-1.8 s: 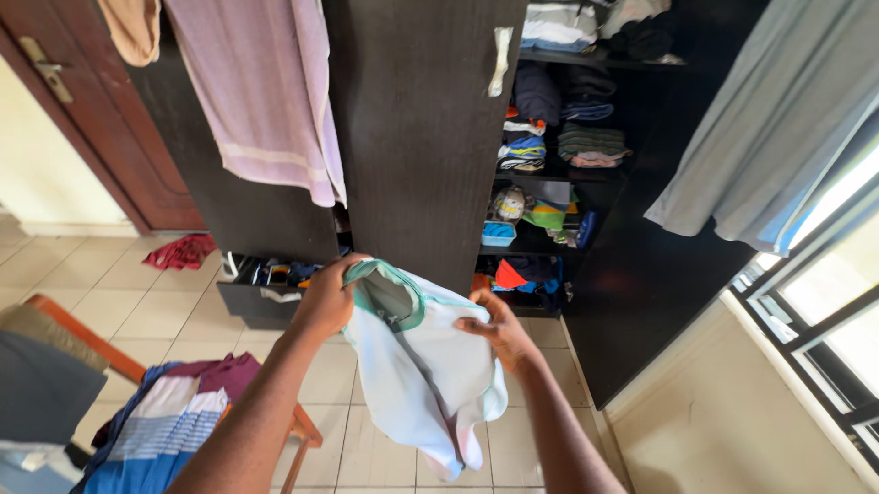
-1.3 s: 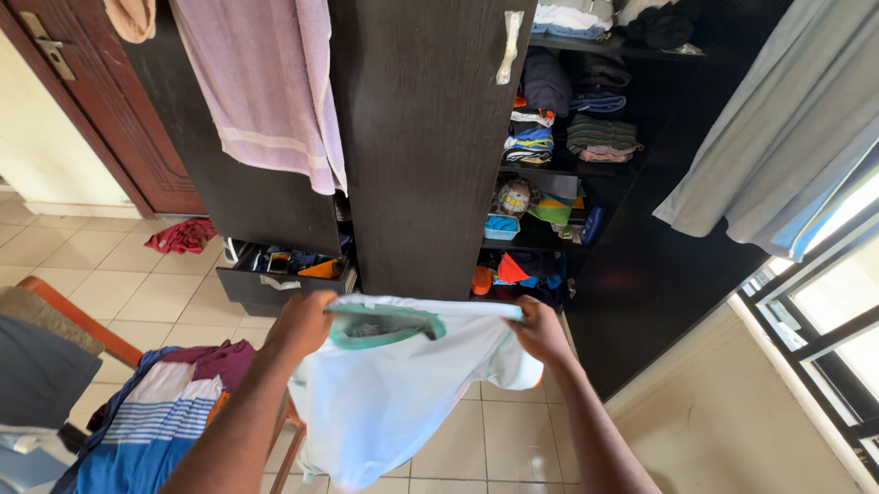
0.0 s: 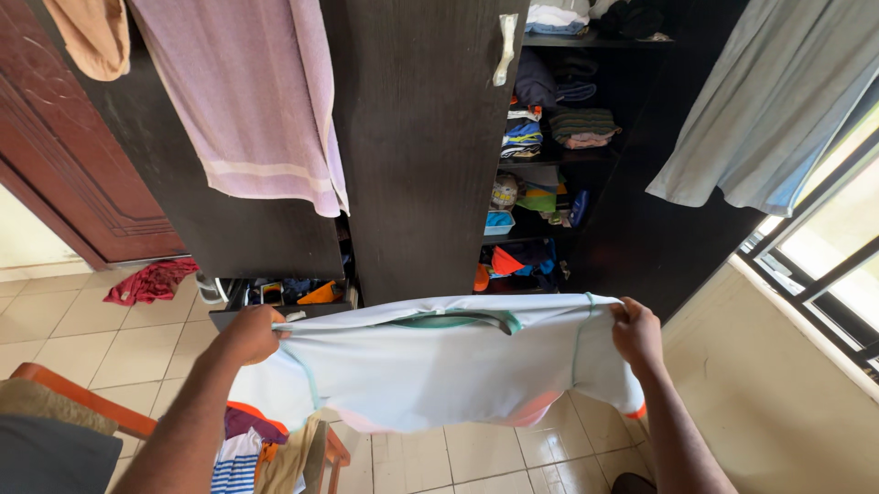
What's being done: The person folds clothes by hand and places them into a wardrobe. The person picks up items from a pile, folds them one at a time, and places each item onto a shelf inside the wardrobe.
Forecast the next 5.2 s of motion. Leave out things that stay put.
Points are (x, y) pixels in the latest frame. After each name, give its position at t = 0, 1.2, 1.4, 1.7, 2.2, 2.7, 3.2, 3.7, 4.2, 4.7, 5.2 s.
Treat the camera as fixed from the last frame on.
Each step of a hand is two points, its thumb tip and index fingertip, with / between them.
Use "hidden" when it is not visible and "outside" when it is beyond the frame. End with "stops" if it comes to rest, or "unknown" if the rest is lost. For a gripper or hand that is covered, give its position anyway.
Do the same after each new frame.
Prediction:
white T-shirt with green collar and orange trim: (439, 370) (491, 384) (489, 374) (493, 384) (458, 412) (454, 405) (471, 401) (480, 398) (487, 393) (460, 401) (454, 394)
left hand: (285, 337)/(285, 327) (435, 315)/(443, 327) (451, 304)/(461, 313) (453, 318)/(465, 320) (449, 328)/(471, 332) (437, 380)/(420, 341) (441, 459)/(428, 434) (415, 391)/(394, 365) (433, 422)/(410, 404) (412, 357)/(408, 347) (382, 352)/(386, 344)
right hand: (618, 313)/(612, 304) (543, 304)/(539, 294) (514, 307)/(500, 293) (475, 336)/(472, 313) (479, 356)/(455, 320) (483, 352)/(455, 341) (513, 341)/(488, 329) (557, 343)/(530, 322) (565, 337)/(554, 329) (572, 362)/(549, 350) (565, 334)/(553, 326)

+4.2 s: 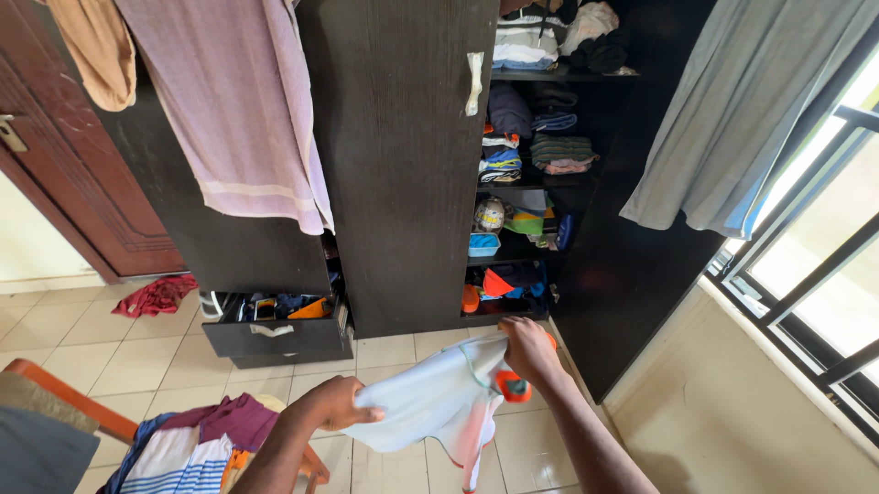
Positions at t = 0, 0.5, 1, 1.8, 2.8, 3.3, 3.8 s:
white T-shirt with green collar and orange trim: (437, 395) (407, 400) (401, 392) (422, 392) (417, 381) (425, 390) (429, 389)
left hand: (382, 420)/(366, 404) (360, 354)/(359, 346) (328, 346)/(337, 341) (382, 336)/(377, 347) (399, 347)/(358, 317) (393, 356)/(404, 364) (385, 326)/(407, 335)
right hand: (515, 345)/(505, 337) (521, 370)/(501, 358) (518, 343)/(508, 335) (527, 342)/(520, 345) (450, 338)/(445, 328) (472, 329)/(462, 325) (501, 366)/(456, 361)

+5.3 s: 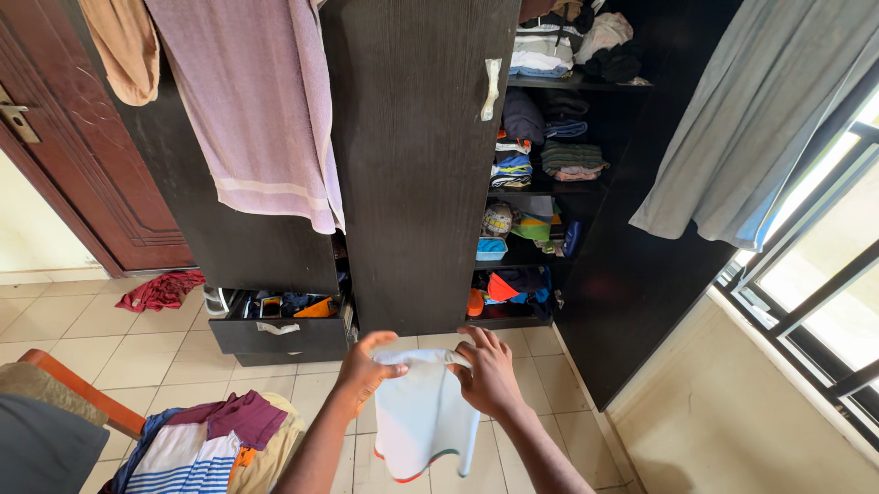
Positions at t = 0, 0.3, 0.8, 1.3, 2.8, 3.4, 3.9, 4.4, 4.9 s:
white T-shirt with green collar and orange trim: (423, 409) (429, 419) (421, 429) (429, 437) (465, 378) (442, 411) (455, 429) (451, 414) (429, 405)
left hand: (406, 372)/(396, 339) (396, 371)/(396, 356) (415, 373)/(420, 361) (422, 383)/(431, 375) (423, 352)/(445, 356) (426, 381)/(436, 385) (412, 348)/(451, 363) (429, 364)/(443, 381) (413, 376)/(426, 376)
right hand: (453, 368)/(455, 356) (447, 380)/(455, 374) (465, 385)/(454, 358) (433, 420)/(439, 390) (505, 354)/(477, 355) (491, 386)/(504, 375) (429, 393)/(442, 390) (463, 399)/(450, 373) (435, 412)/(434, 380)

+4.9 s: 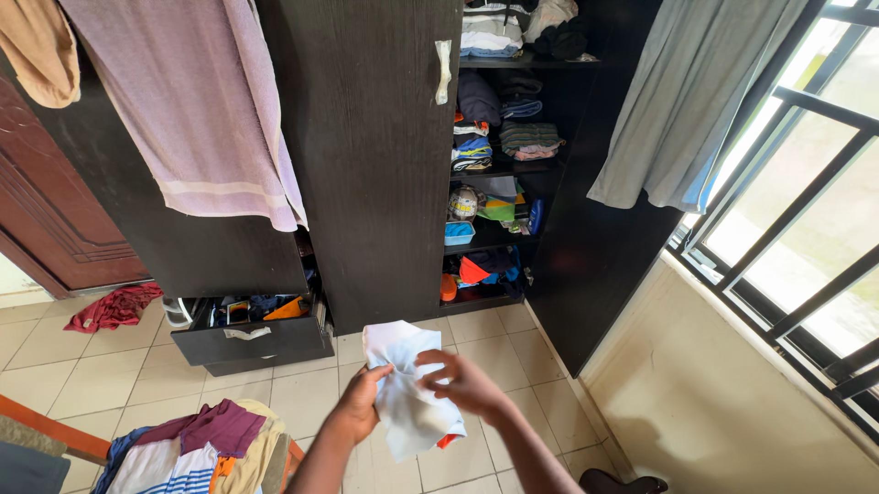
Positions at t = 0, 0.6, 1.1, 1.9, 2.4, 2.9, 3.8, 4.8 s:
white T-shirt with green collar and orange trim: (409, 390) (440, 386) (465, 393) (535, 327) (490, 255) (488, 203) (528, 118) (520, 119)
left hand: (391, 364)/(404, 362) (406, 356)/(418, 349) (421, 340)/(427, 348) (485, 322)/(486, 336) (455, 256)/(457, 259) (446, 206)/(452, 209) (471, 189)/(477, 201) (464, 208)/(467, 219)
right hand: (414, 395)/(412, 365) (472, 369)/(461, 368) (486, 373)/(471, 372) (551, 322)/(528, 328) (520, 261)/(501, 266) (518, 219)/(503, 226) (545, 136)/(537, 135) (530, 195)/(527, 198)

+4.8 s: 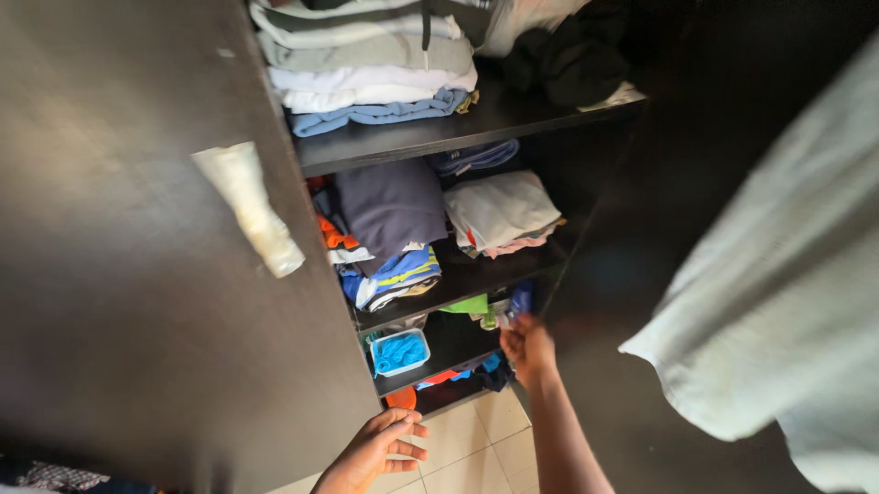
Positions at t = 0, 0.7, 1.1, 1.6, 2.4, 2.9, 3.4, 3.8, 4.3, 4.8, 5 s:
left hand: (408, 418)/(417, 419) outside outside outside unknown
right hand: (524, 317)/(520, 318) (519, 488)/(515, 476) outside outside outside outside outside outside outside outside outside

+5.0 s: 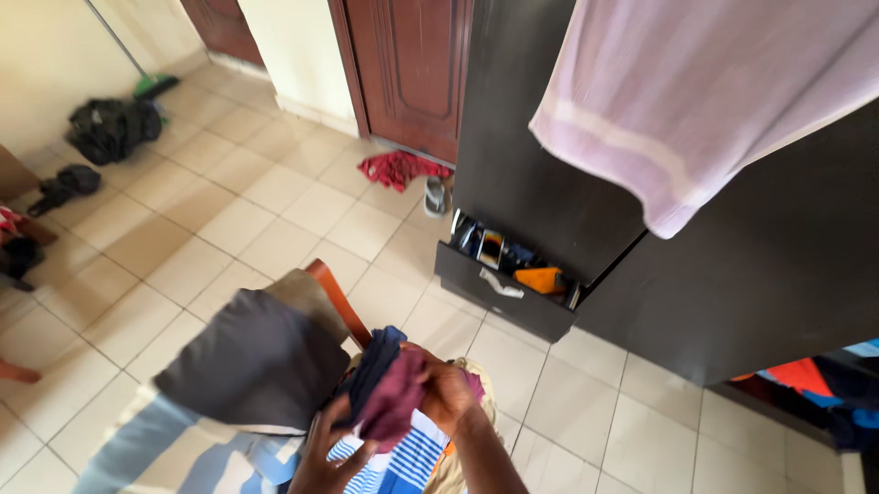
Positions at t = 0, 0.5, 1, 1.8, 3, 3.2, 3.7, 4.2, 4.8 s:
maroon, white and blue striped T-shirt: (391, 432) outside hidden outside outside outside outside outside outside
left hand: (370, 442)/(346, 397) (275, 432)/(293, 403) unknown
right hand: (417, 377)/(402, 346) (404, 463)/(405, 382) outside outside outside outside outside outside outside

